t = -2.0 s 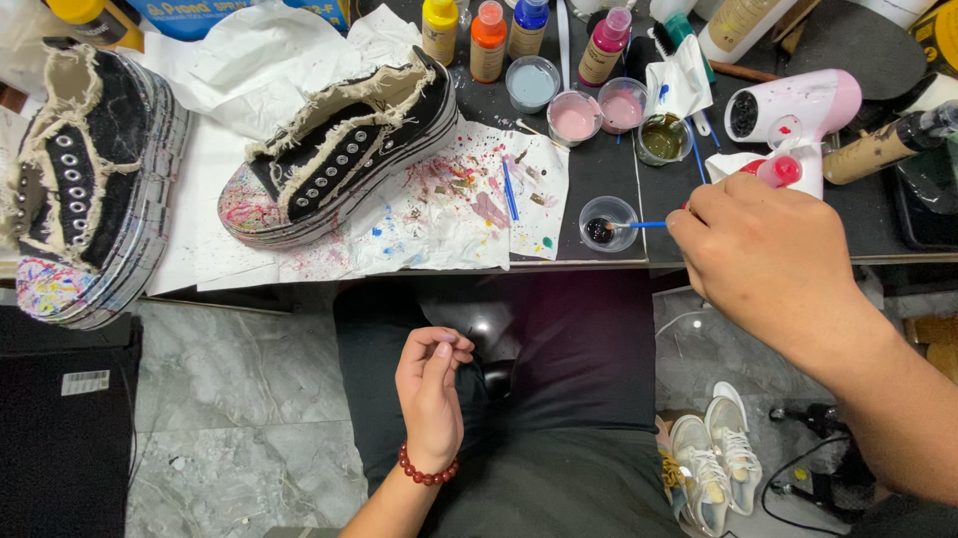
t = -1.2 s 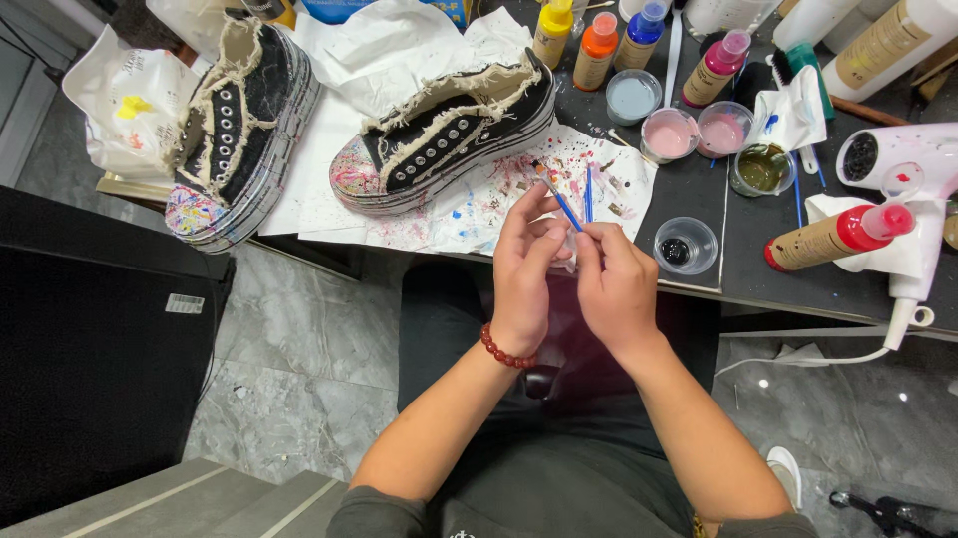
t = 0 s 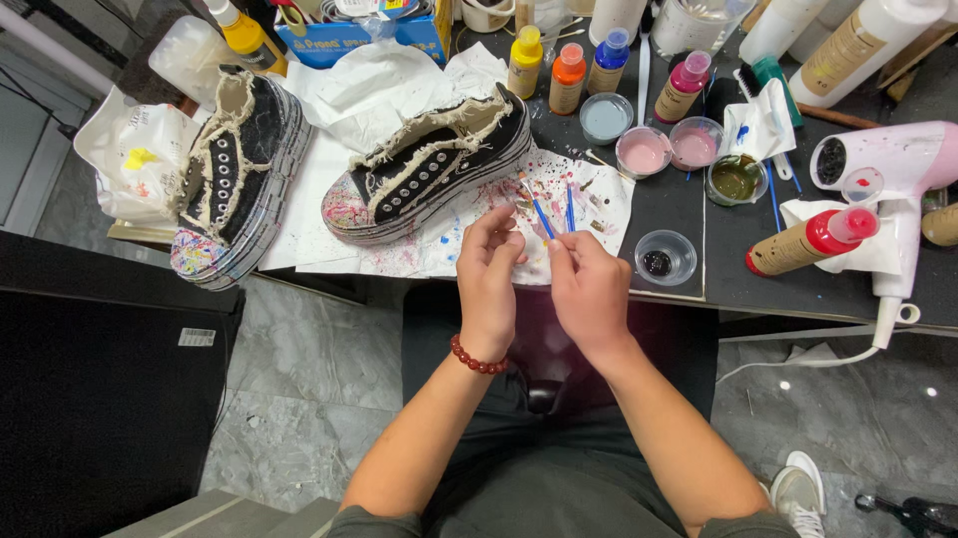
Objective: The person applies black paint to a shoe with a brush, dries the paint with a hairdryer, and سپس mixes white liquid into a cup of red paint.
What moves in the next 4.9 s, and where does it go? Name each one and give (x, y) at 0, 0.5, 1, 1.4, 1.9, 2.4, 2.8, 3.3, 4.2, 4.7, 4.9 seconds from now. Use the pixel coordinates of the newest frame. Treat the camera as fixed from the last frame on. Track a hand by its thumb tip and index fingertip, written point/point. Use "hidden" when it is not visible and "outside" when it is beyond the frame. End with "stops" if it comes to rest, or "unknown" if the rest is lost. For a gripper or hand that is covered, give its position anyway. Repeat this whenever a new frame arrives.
blue-handled paintbrush: (545, 223) (501, 251) (490, 252) (480, 260) (475, 262) (487, 255) (476, 262) (470, 266) (720, 262) (702, 251) (699, 251)
left hand: (515, 236)/(511, 206) (492, 268)/(473, 226) (452, 282)/(450, 249) (461, 287)/(452, 244) (451, 298)/(439, 260) (492, 324)/(472, 294) (457, 300)/(436, 261) (454, 293)/(447, 246) (494, 321)/(485, 327) (484, 323)/(473, 316) (480, 320)/(473, 312)
right hand: (554, 241)/(557, 243) (522, 271)/(526, 269) (509, 274)/(513, 272) (504, 279)/(506, 277) (496, 286)/(500, 283) (502, 273)/(508, 275) (497, 287)/(496, 288) (488, 292)/(485, 294) (775, 288)/(771, 276) (747, 275)/(748, 272) (750, 276)/(751, 273)

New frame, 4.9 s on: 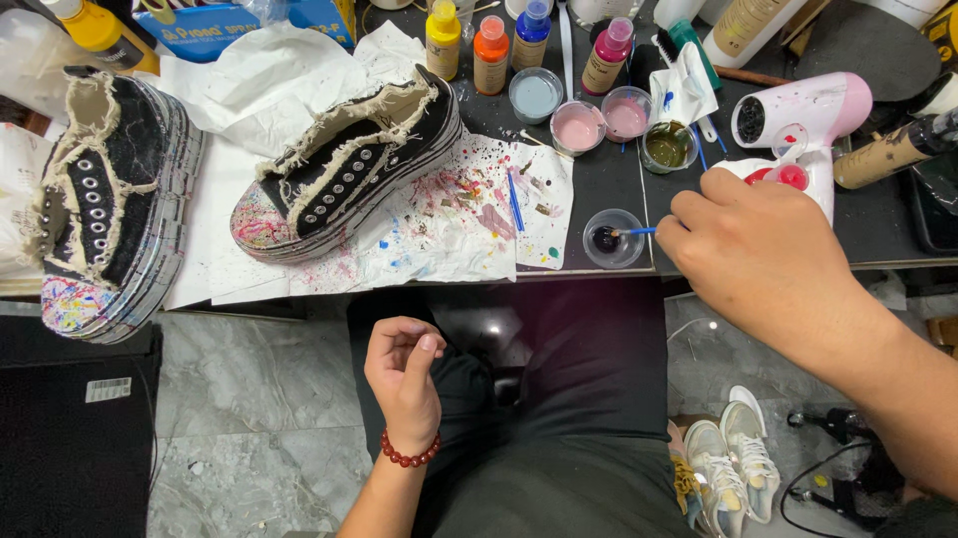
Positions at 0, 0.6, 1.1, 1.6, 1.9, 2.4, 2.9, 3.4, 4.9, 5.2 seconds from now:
black paint-splattered platform sneaker: (350, 169) (350, 169) (350, 169) (355, 159) (345, 121) (302, 164) (337, 167) (332, 175) stops
blue-handled paintbrush: (641, 232) (666, 223) (564, 273) (589, 296) (584, 297) (580, 297) (573, 306) (568, 301) (523, 319) (504, 321)
left hand: (429, 337)/(419, 329) (436, 334)/(428, 326) (388, 250)/(367, 223) (311, 109)/(312, 103) (253, 88)/(252, 68) (229, 89)/(266, 87) (273, 110)/(300, 109) (294, 96)/(291, 75) (360, 375)/(311, 360) (428, 338)/(419, 321)
right hand: (692, 251)/(693, 248) (718, 239)/(721, 229) (569, 301)/(566, 294) (596, 324)/(588, 317) (595, 325)/(584, 323) (594, 326)/(583, 324) (588, 333)/(578, 331) (583, 329)/(573, 327) (539, 344)/(530, 341) (514, 341)/(508, 339)

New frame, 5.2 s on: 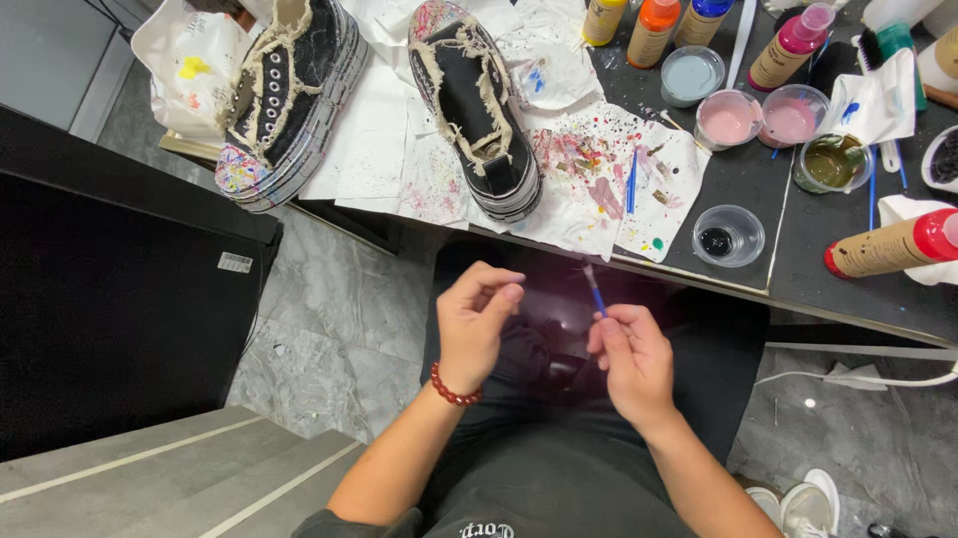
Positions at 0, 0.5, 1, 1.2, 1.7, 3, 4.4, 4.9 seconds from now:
black paint-splattered platform sneaker: (474, 114) (474, 114) (474, 114) (474, 114) (474, 114) (474, 114) (455, 89) (401, 100)
blue-handled paintbrush: (599, 300) (548, 284) (536, 267) (538, 278) (526, 283) (569, 286) (646, 307) (645, 285)
left hand: (523, 289)/(520, 271) (543, 309)/(537, 266) (538, 318)/(521, 293) (522, 312)/(501, 279) (523, 330)/(507, 296) (572, 312)/(557, 257) (452, 3)/(429, 33) (393, 17)/(364, 57)
right hand: (603, 323)/(597, 319) (559, 311)/(554, 305) (550, 300)/(544, 292) (550, 311)/(542, 307) (540, 314)/(532, 313) (576, 316)/(560, 320) (657, 340)/(637, 343) (651, 315)/(627, 316)

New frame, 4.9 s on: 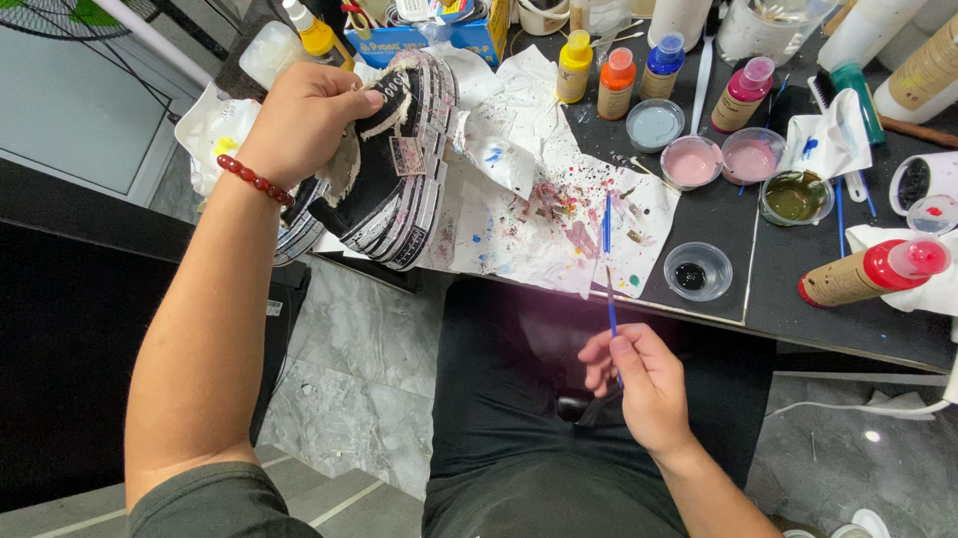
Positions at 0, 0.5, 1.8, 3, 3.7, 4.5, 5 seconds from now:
black paint-splattered platform sneaker: (389, 161) (372, 166) (301, 155) (242, 134) (393, 150) (405, 140) (461, 109)
blue-handled paintbrush: (612, 314) (550, 159) (599, 129) (428, 51) (520, 40) (701, 236) (714, 309)
white tissue with a blue stain: (498, 154) (485, 154) (497, 132) (411, 154) (512, 183) stops
left hand: (375, 97)/(352, 128) (357, 98)/(329, 128) (238, 82)/(263, 97) (138, 31)/(157, 81) (333, 46)/(325, 76) (394, 76)/(364, 86) (423, 81)/(412, 76)
right hand: (620, 342)/(599, 344) (545, 183)/(532, 190) (594, 133)/(577, 141) (423, 56)/(414, 73) (532, 61)/(529, 79) (733, 263)/(694, 277) (742, 339)/(704, 346)

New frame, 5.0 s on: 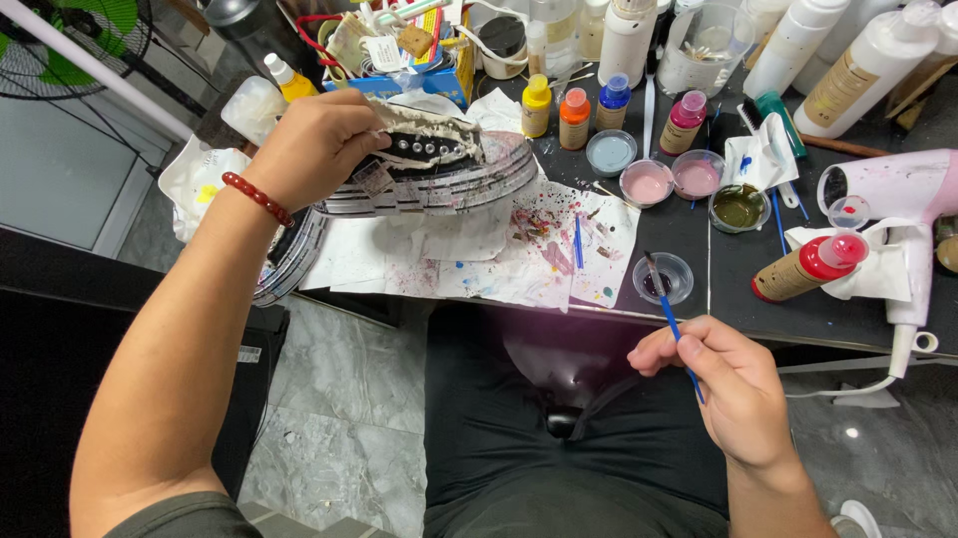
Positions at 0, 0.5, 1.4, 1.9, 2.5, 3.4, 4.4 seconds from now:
black paint-splattered platform sneaker: (419, 161) (451, 172) (390, 157) (371, 220) (347, 299) (283, 433) (258, 493)
blue-handled paintbrush: (672, 321) (699, 338) (626, 238) (599, 226) stops
pink and white hairdryer: (898, 190) (898, 190) (898, 190) (898, 190) outside (382, 373) (342, 425)
left hand: (384, 141)/(375, 137) (400, 145)/(409, 136) (331, 132)/(327, 136) unknown
right hand: (689, 342)/(658, 353) (704, 353)/(688, 349) (651, 244)/(650, 222) outside (930, 286)/outside (480, 381)/(508, 356) (434, 410)/(417, 393)

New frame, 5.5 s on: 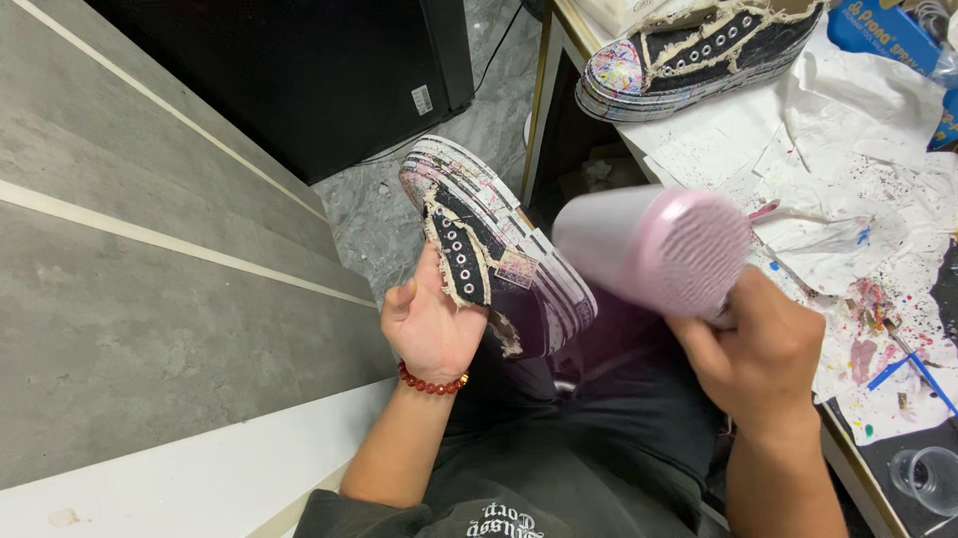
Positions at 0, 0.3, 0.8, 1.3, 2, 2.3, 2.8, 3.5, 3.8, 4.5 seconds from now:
black paint-splattered platform sneaker: (494, 247) (493, 248) (480, 242) (468, 229) (461, 220) (458, 153) (491, 279) (491, 251) (497, 246) (535, 254)
pink and white hairdryer: (653, 251) (642, 256) (650, 283) (681, 280) (608, 220) (508, 237) (449, 181) (542, 124) (607, 216) (665, 402)
left hand: (402, 282)/(457, 211) (402, 278)/(459, 211) (392, 272)/(456, 212) (471, 267)/(462, 213) (511, 309)/(491, 233) (507, 320)/(508, 237) (508, 320)/(505, 227) (452, 302)/(485, 221) (420, 279)/(479, 203) (483, 228)/(546, 220)
right hand: (658, 309)/(686, 286) (651, 315)/(673, 286) (655, 328)/(672, 307) (666, 317)/(686, 296) (630, 262)/(657, 231) (586, 242)/(596, 164) (567, 208)/(550, 107) (594, 205)/(618, 103) (638, 278)/(662, 222) (680, 405)/(701, 378)

